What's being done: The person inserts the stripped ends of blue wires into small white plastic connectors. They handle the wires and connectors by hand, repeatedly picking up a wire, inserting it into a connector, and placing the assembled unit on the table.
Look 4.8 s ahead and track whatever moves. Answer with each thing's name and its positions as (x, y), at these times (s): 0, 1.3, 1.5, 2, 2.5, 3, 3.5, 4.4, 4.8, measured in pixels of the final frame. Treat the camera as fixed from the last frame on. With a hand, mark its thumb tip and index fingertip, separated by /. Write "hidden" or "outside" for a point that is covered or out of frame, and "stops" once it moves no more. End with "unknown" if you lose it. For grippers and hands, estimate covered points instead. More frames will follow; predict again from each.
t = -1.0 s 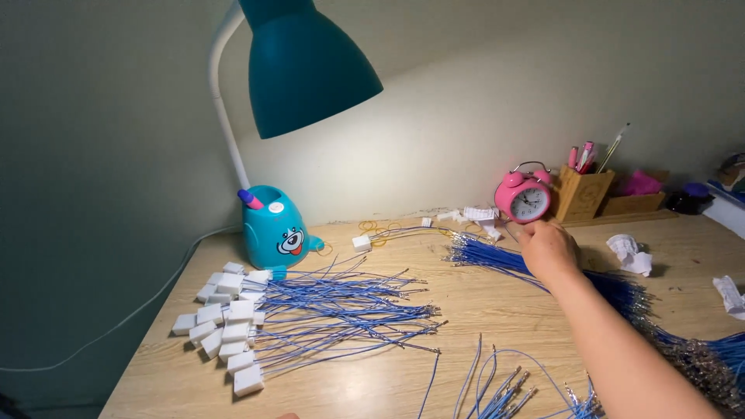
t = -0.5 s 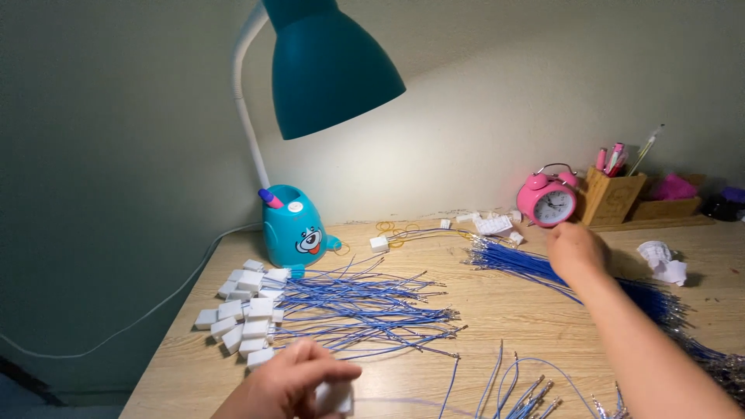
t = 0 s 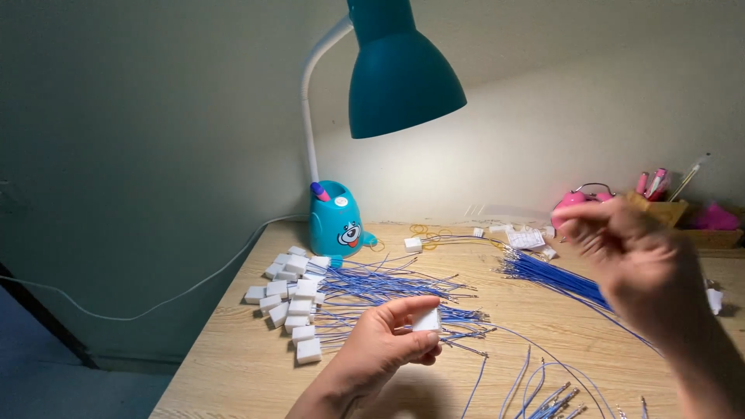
white plastic connector with blue lead: (426, 319) (423, 309) (424, 314) (428, 318) (428, 316) (428, 318) (430, 322) (438, 329) (439, 331)
single blue wire: hidden (500, 300) (509, 294) (495, 305) (493, 313) (493, 314) (496, 319) (485, 324) (478, 328)
left hand: (440, 339)/(441, 303) (411, 300)/(418, 299) (422, 316)/(422, 296) (421, 318)/(428, 301) (420, 318)/(427, 300) (420, 320)/(428, 302) (422, 322)/(430, 306) (432, 330)/(439, 313) (434, 329)/(439, 315)
right hand: (564, 235)/(558, 226) (486, 299)/(483, 310) (503, 296)/(500, 304) (481, 310)/(482, 308) (479, 316)/(481, 324) (482, 313)/(484, 326) (482, 319)/(498, 338) (469, 322)/(468, 336) (471, 333)/(473, 341)

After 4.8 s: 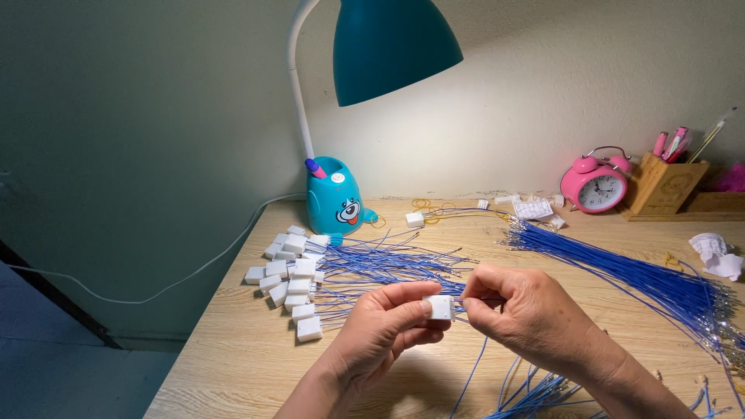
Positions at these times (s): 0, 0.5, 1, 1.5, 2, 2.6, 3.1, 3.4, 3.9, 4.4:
white plastic connector with blue lead: (439, 307) (441, 310) (439, 305) (413, 279) (305, 258) (292, 271) stops
single blue wire: (480, 303) (475, 310) (470, 306) (463, 293) (395, 274) hidden hidden hidden hidden hidden
white plastic connector with blue lead: hidden hidden hidden hidden outside outside outside (436, 415) (422, 294) (429, 283)
left hand: (434, 305)/(440, 291) (438, 309)/(445, 294) (435, 302)/(443, 289) (406, 276)/(416, 259) (291, 256)/(307, 248) (387, 346)/(393, 346) outside outside/(436, 390) (441, 306)/(440, 279) (425, 289)/(429, 268)
right hand: (472, 308)/(475, 316) (466, 316)/(469, 323) (450, 308)/(457, 314) (461, 296)/(453, 309) (482, 290)/(478, 272) outside outside (463, 357)/(481, 372) (517, 277)/(525, 298) (520, 284)/(531, 302)

